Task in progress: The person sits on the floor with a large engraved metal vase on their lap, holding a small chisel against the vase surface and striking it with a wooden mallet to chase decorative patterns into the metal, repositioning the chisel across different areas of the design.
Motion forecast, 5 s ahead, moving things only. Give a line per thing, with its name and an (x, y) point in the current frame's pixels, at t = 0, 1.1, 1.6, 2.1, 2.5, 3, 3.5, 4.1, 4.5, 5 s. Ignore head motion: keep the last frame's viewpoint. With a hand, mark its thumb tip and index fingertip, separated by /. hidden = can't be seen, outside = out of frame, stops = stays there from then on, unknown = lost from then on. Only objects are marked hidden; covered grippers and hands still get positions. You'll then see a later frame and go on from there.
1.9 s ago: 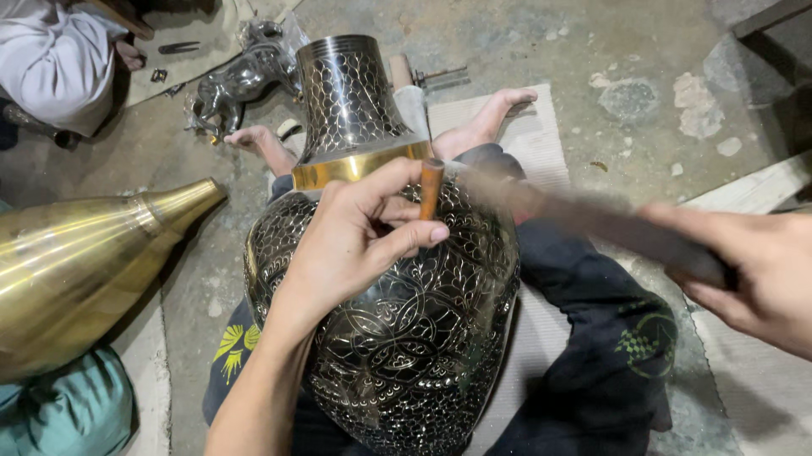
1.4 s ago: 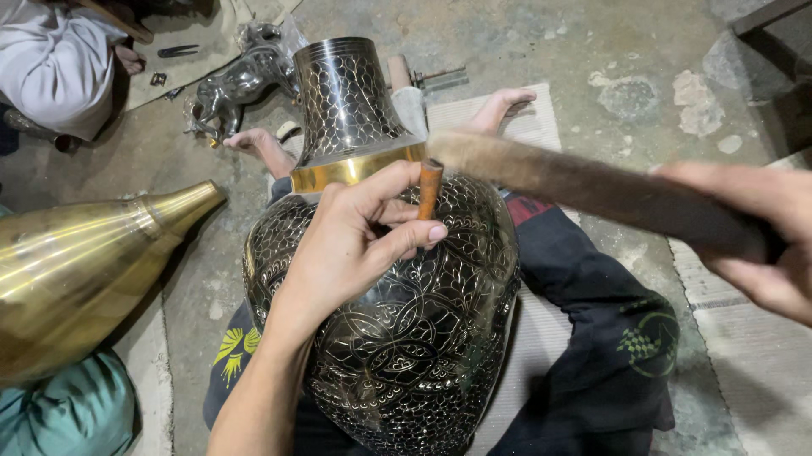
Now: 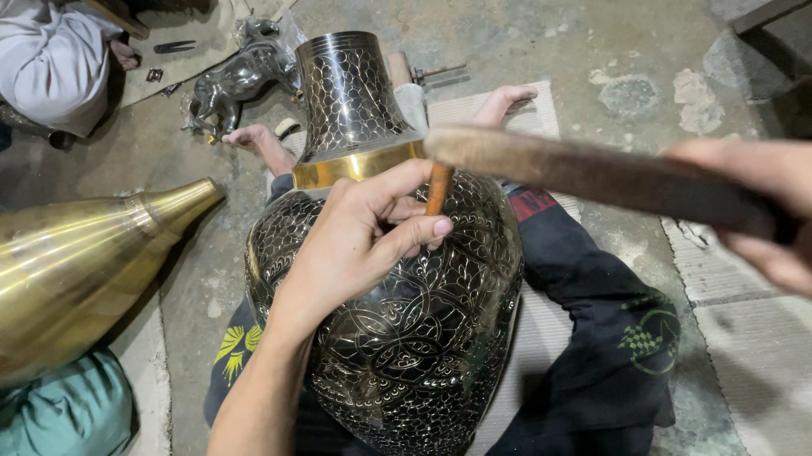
small orange-handled chisel: (435, 205) (461, 239) (468, 240) (466, 242) (467, 240) (468, 239) (469, 239) (469, 240) (469, 234) (470, 230)
flat dark wooden mallet: (628, 181) (651, 254) (602, 286) (681, 268) (755, 250) (709, 272) (696, 281) (724, 255) (594, 305) (617, 295)
left hand: (447, 222)/(452, 174) (464, 273)/(469, 236) (471, 272)/(492, 226) (469, 276)/(494, 235) (471, 272)/(493, 238) (472, 269)/(484, 244) (473, 268)/(481, 244) (470, 268)/(470, 246) (472, 265)/(481, 236) (471, 263)/(505, 217)
right hand: (704, 220)/(681, 145) (682, 313)/(690, 248) (624, 345)/(625, 277) (653, 336)/(670, 273) (672, 317)/(680, 291) (664, 332)/(666, 298) (666, 327)/(666, 289) (664, 340)/(651, 291) (600, 362)/(618, 298) (620, 347)/(639, 302)

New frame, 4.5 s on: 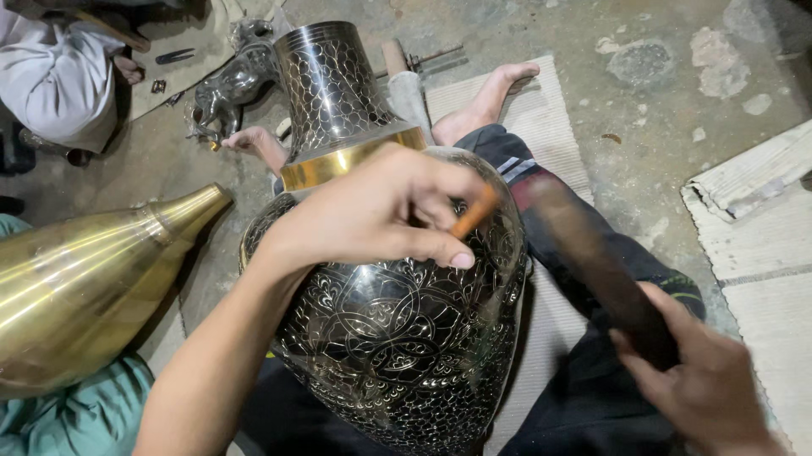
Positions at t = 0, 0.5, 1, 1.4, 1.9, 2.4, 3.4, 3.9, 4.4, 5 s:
small orange-handled chisel: (466, 224) (467, 220) (467, 228) (473, 232) (477, 241) (479, 240) (481, 240) (480, 239) (474, 235) (473, 211)
flat dark wooden mallet: (612, 289) (635, 278) (648, 269) (634, 275) (634, 288) (640, 311) (655, 309) (618, 289) (603, 305) (590, 292)
left hand: (470, 257)/(479, 225) (469, 255)/(505, 204) (465, 268)/(489, 228) (469, 267)/(501, 231) (465, 275)/(497, 248) (470, 272)/(509, 242) (471, 270)/(505, 247) (470, 269)/(493, 251) (464, 257)/(481, 238) (467, 243)/(496, 218)
right hand: (621, 348)/(637, 280) (641, 332)/(660, 284) (666, 318)/(677, 262) (629, 338)/(644, 274) (629, 332)/(667, 293) (625, 340)/(647, 289) (635, 340)/(645, 307) (626, 327)/(651, 283) (620, 348)/(626, 287) (596, 341)/(613, 281)

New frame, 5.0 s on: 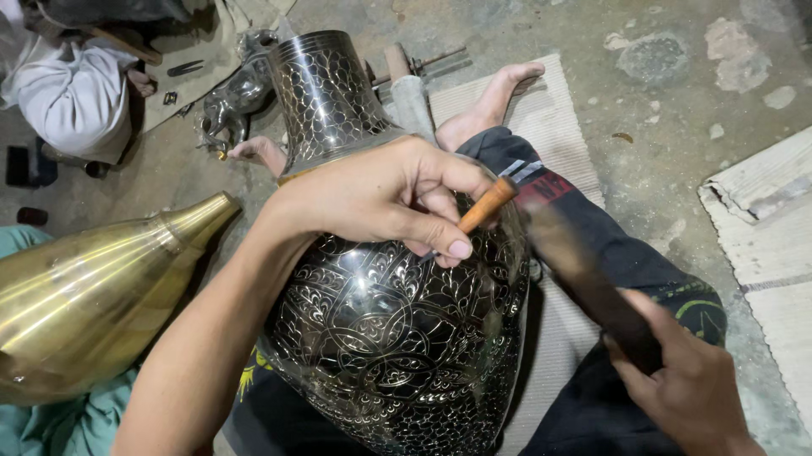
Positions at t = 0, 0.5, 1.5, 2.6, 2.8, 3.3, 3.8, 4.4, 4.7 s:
small orange-handled chisel: (473, 219) (478, 233) (477, 229) (474, 223) (474, 223) (472, 215) (470, 216) (469, 209) (323, 128)
flat dark wooden mallet: (603, 298) (667, 291) (722, 256) (657, 299) (703, 256) (740, 224) (714, 231) (624, 272) (600, 282)
left hand: (467, 252)/(498, 226) (472, 266)/(497, 248) (468, 263)/(463, 252) (466, 259)/(459, 248) (464, 263)/(455, 245) (468, 248)/(478, 235) (464, 257)/(457, 234) (473, 234)/(450, 211) (353, 169)/(330, 170)
right hand: (609, 348)/(627, 287) (648, 329)/(666, 291) (645, 332)/(664, 306) (645, 325)/(663, 287) (640, 326)/(657, 280) (656, 312)/(688, 280) (647, 316)/(674, 266) (636, 327)/(651, 268) (596, 350)/(630, 302)

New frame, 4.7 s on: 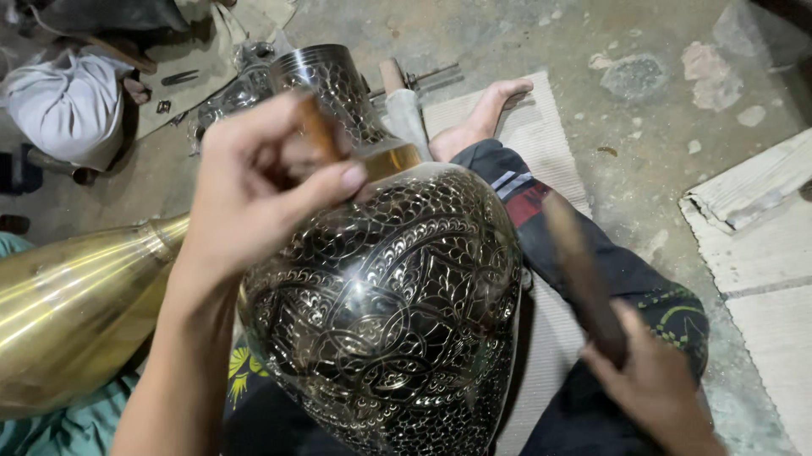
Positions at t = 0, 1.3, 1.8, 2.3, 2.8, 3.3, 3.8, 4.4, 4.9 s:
large black engraved metal vase: (376, 269) (389, 263) (406, 264) (416, 265) (416, 265) (419, 267) (397, 277) (368, 282) (368, 282)
small orange-handled chisel: (322, 137) (239, 280) (263, 253) (252, 302) (273, 314) (258, 195) (254, 211) (285, 254) (409, 284)
flat dark wooden mallet: (589, 291) hidden hidden (573, 336) (602, 347) (633, 289) (617, 276) (622, 298) (619, 314)
left hand: (351, 177)/(328, 177) (245, 273)/(241, 269) (250, 232)/(259, 233) (258, 296)/(256, 293) (284, 311)/(277, 299) (249, 163)/(251, 157) (254, 204)/(257, 189) (308, 270)/(299, 259) (418, 303)/(429, 246)
right hand: (586, 358)/(618, 311) (548, 217)/(505, 228) (592, 256)/(538, 261) (549, 343)/(569, 308) (576, 361)/(584, 321) (589, 311)/(602, 289) (586, 274)/(584, 277) (583, 316)/(588, 310) (616, 377)/(635, 343)

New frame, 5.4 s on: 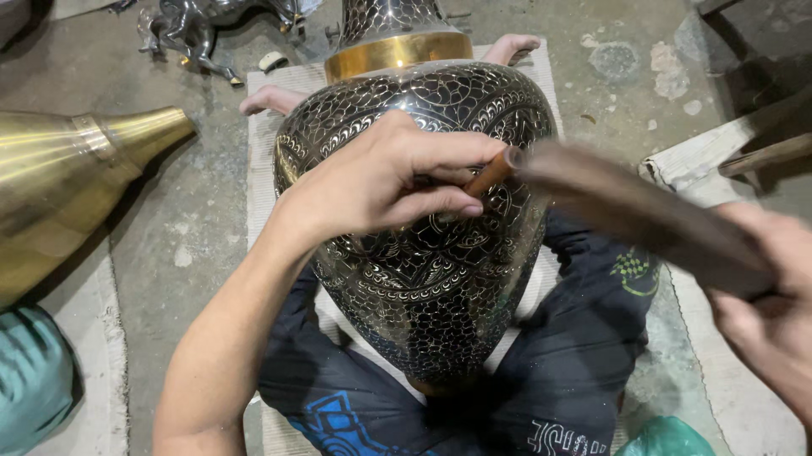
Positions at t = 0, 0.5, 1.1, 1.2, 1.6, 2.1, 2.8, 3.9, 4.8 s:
small orange-handled chisel: (480, 184) (484, 180) (481, 180) (484, 178) (488, 174) (486, 177) (508, 225) (511, 231) (518, 230)
flat dark wooden mallet: (666, 228) (637, 214) (650, 210) (740, 166) (724, 202) (739, 165) (648, 317) (713, 354) (626, 323)
left hand: (479, 212)/(504, 167) (487, 211)/(512, 157) (483, 210)/(511, 153) (485, 209)/(512, 152) (487, 207)/(515, 145) (487, 207)/(511, 150) (489, 245)/(552, 215) (498, 252)/(562, 223) (503, 251)/(568, 224)
right hand: (687, 262)/(696, 239) (658, 265)/(672, 217) (698, 268)/(709, 207) (705, 275)/(708, 207) (695, 269)/(690, 243) (684, 270)/(689, 224) (594, 364)/(624, 356) (607, 359)/(641, 351) (609, 360)/(645, 331)

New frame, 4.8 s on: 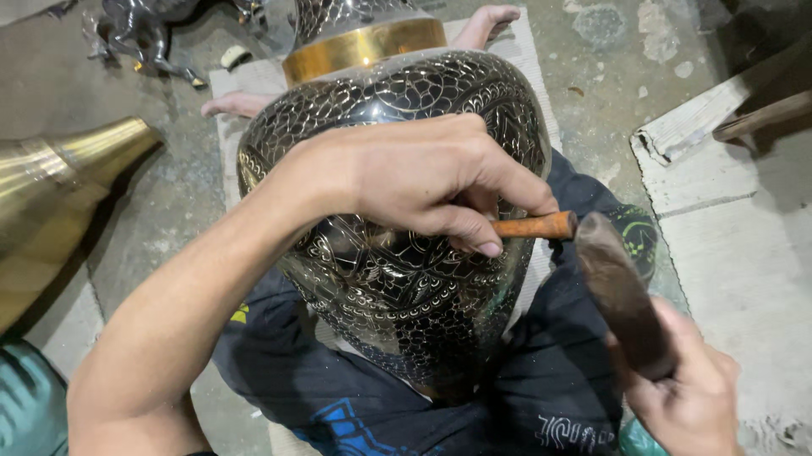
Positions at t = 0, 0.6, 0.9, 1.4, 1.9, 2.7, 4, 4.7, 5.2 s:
small orange-handled chisel: (513, 228) (518, 229) (516, 230) (487, 164) (395, 232) (384, 240) (383, 241) (380, 237) hidden
flat dark wooden mallet: (628, 304) (727, 318) (693, 328) (683, 287) (632, 223) (573, 176) (593, 183) (554, 158) (523, 192)
left hand: (498, 252)/(565, 218) (503, 256)/(567, 221) (501, 257)/(567, 221) (481, 202)/(512, 140) (438, 210)/(407, 196) (418, 210)/(397, 207) (416, 212)/(411, 210) (419, 202)/(401, 202) (412, 216)/(395, 200)
right hand: (613, 342)/(648, 310) (621, 343)/(661, 308) (622, 347)/(652, 324) (627, 335)/(658, 322) (662, 286)/(680, 211) (702, 152)/(689, 124) (730, 173)/(689, 107) (733, 174)/(705, 93) (704, 184)/(633, 129)

